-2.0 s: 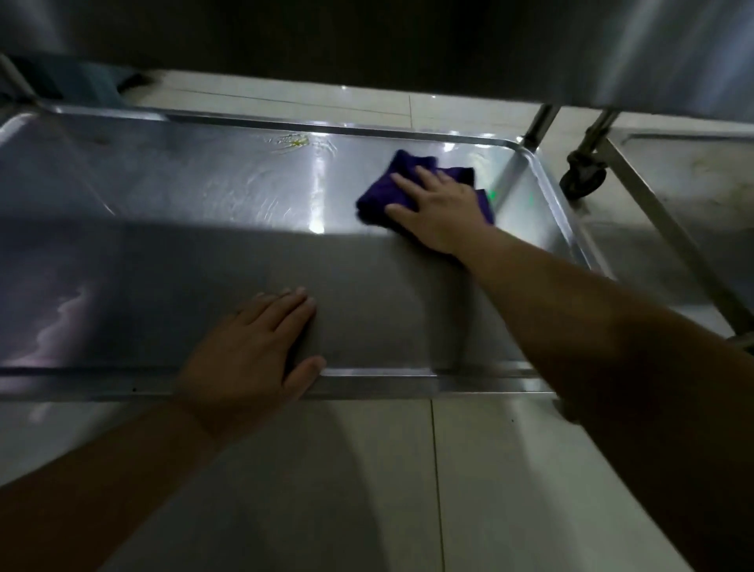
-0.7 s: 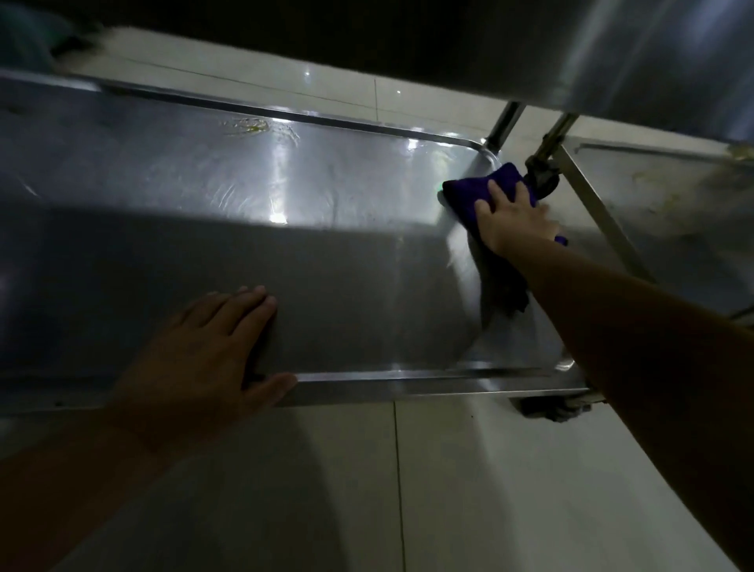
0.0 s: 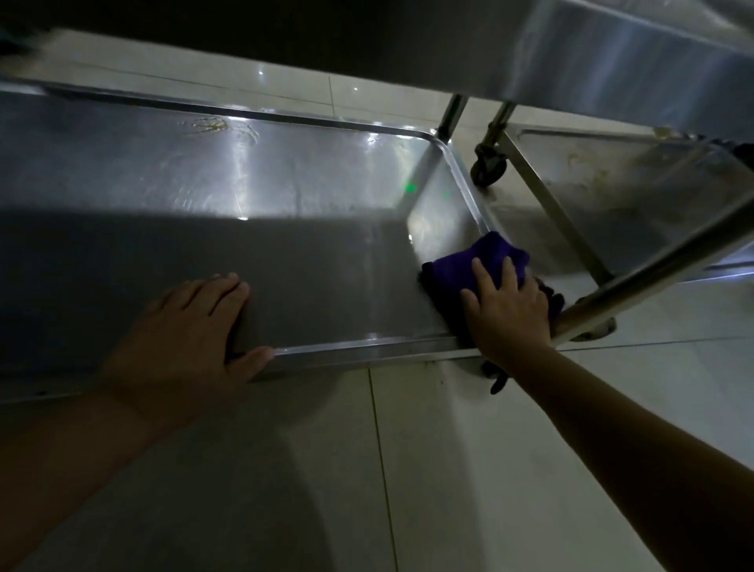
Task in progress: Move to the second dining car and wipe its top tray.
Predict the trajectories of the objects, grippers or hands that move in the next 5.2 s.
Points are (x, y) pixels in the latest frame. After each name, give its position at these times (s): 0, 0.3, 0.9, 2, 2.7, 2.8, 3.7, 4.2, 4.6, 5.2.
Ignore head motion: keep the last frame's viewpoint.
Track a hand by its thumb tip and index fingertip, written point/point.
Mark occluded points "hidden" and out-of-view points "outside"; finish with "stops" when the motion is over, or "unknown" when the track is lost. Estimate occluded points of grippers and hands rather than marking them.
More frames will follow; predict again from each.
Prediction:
purple cleaning cloth: (485, 281) (465, 334) (446, 330) outside outside (13, 367) (487, 336) (208, 307) (446, 278) (204, 230)
left hand: (275, 338)/(236, 300) (268, 347)/(236, 297) (244, 350)/(222, 305) outside outside outside (115, 392)/(125, 351) (76, 329)/(55, 291) (97, 323)/(69, 289) (90, 325)/(63, 287)
right hand: (469, 292)/(478, 268) (459, 384)/(460, 326) (431, 379)/(423, 307) outside outside (21, 416)/outside (465, 355)/(460, 295) (144, 310)/(164, 244) (414, 260)/(430, 229) (142, 232)/(162, 186)

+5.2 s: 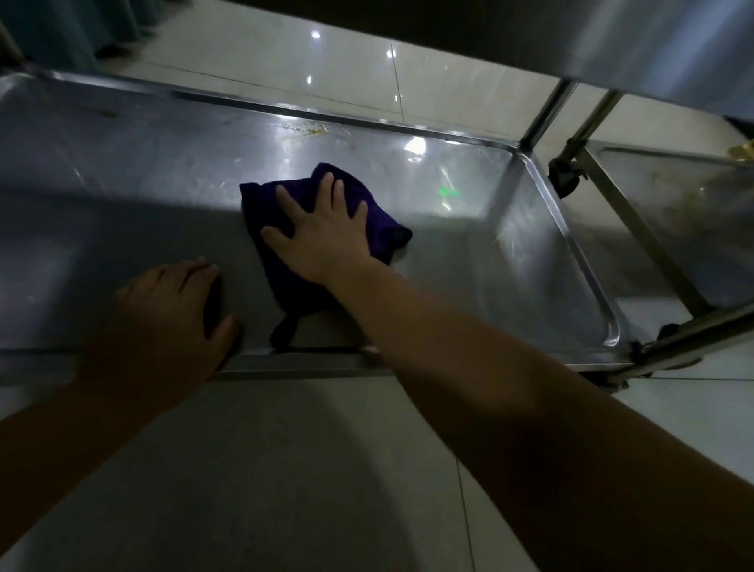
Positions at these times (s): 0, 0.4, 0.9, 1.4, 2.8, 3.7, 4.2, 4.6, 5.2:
purple cleaning cloth: (318, 230) (518, 226) (350, 201) outside outside (39, 325) (36, 352) (420, 334) (427, 327)
left hand: (236, 311)/(207, 274) (238, 308)/(210, 272) (70, 338)/(50, 231) outside outside outside outside (150, 428)/(166, 354) (61, 407)/(86, 368)
right hand: (270, 229)/(285, 186) (486, 213)/(500, 187) (316, 183)/(349, 163) outside outside outside (77, 405)/outside (451, 393)/(386, 334) (473, 355)/(384, 269)

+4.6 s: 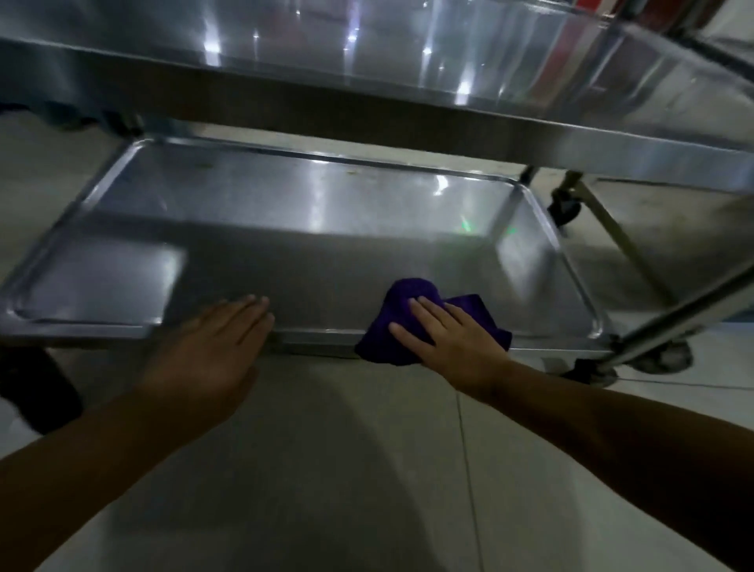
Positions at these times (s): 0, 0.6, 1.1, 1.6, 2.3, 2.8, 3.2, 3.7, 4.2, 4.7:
purple cleaning cloth: (426, 321) (424, 298) hidden hidden hidden hidden hidden outside outside outside
left hand: (247, 357)/(252, 318) (218, 322)/(225, 307) unknown
right hand: (452, 369)/(400, 319) (455, 316)/(396, 261) unknown

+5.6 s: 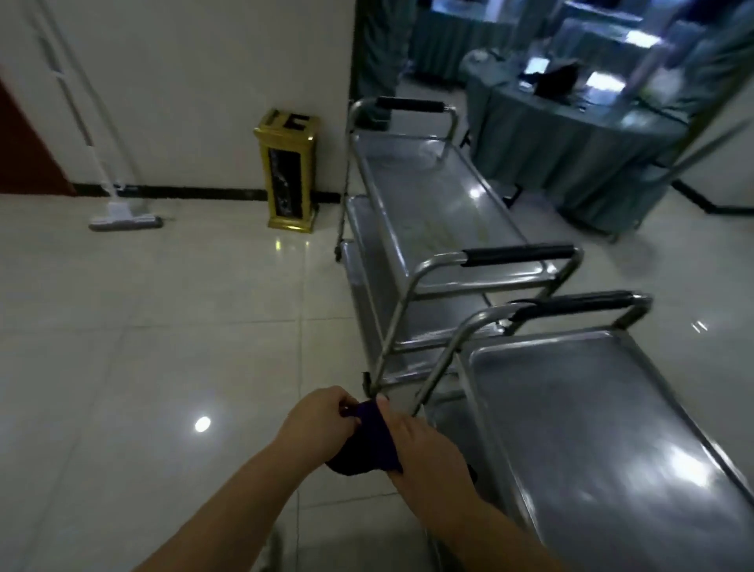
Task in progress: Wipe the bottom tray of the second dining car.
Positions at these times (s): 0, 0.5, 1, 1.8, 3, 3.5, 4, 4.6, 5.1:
purple cleaning cloth: (368, 439) (407, 412) (388, 480) (424, 454) (417, 461) (428, 503) (420, 473) outside outside
left hand: (352, 413)/(354, 403) (402, 396)/(413, 393) (401, 456)/(407, 459) (391, 447)/(395, 445) (386, 452)/(404, 444) (381, 446)/(400, 443) (379, 451)/(396, 450) (397, 485)/(418, 489) (399, 498)/(422, 496)
right hand: (365, 491)/(372, 400) (371, 421)/(414, 406) (387, 491)/(395, 486) (411, 449)/(419, 434) (408, 458)/(414, 439) (403, 513)/(418, 485) (401, 473)/(416, 458) outside (422, 567)/(441, 566)

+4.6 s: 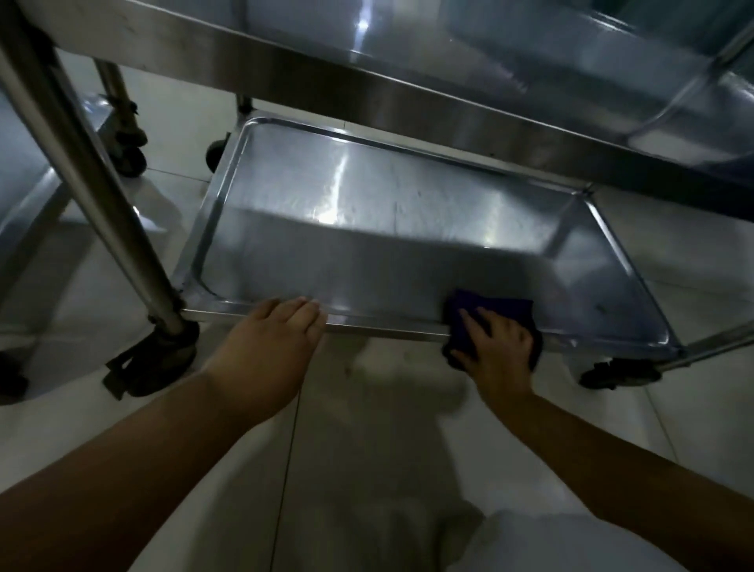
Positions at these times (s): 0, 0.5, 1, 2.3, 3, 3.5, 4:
purple cleaning cloth: (491, 327) (479, 322) (580, 336) (416, 245) (581, 264) (530, 288) (573, 245)
left hand: (310, 347)/(339, 294) (335, 355)/(350, 295) (362, 367)/(374, 319) (351, 371)/(370, 315) (467, 337)/(440, 295) (476, 344)/(450, 292) (475, 345)/(453, 291)
right hand: (454, 362)/(465, 325) (451, 349)/(452, 314) (542, 343)/(547, 329) (382, 237)/(381, 211) (559, 253)/(561, 236) (498, 277)/(501, 250) (548, 232)/(553, 217)

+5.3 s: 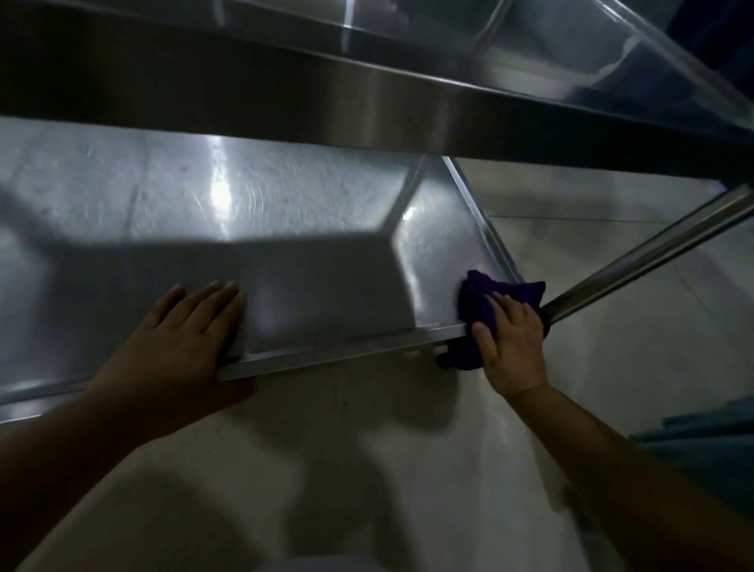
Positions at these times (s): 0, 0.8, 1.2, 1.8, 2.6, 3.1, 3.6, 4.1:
purple cleaning cloth: (500, 314) (331, 190) (379, 199) (488, 311) (476, 313) (155, 348) outside (383, 298)
left hand: (252, 385)/(229, 312) (250, 378)/(227, 303) (252, 386)/(235, 304) (250, 386)/(227, 313) (242, 387)/(224, 310) outside outside outside
right hand: (478, 317)/(483, 298) (289, 182)/(298, 156) (350, 196)/(349, 173) (467, 306)/(475, 290) (455, 354)/(460, 303) (120, 414)/(116, 360) outside (354, 302)/(374, 254)

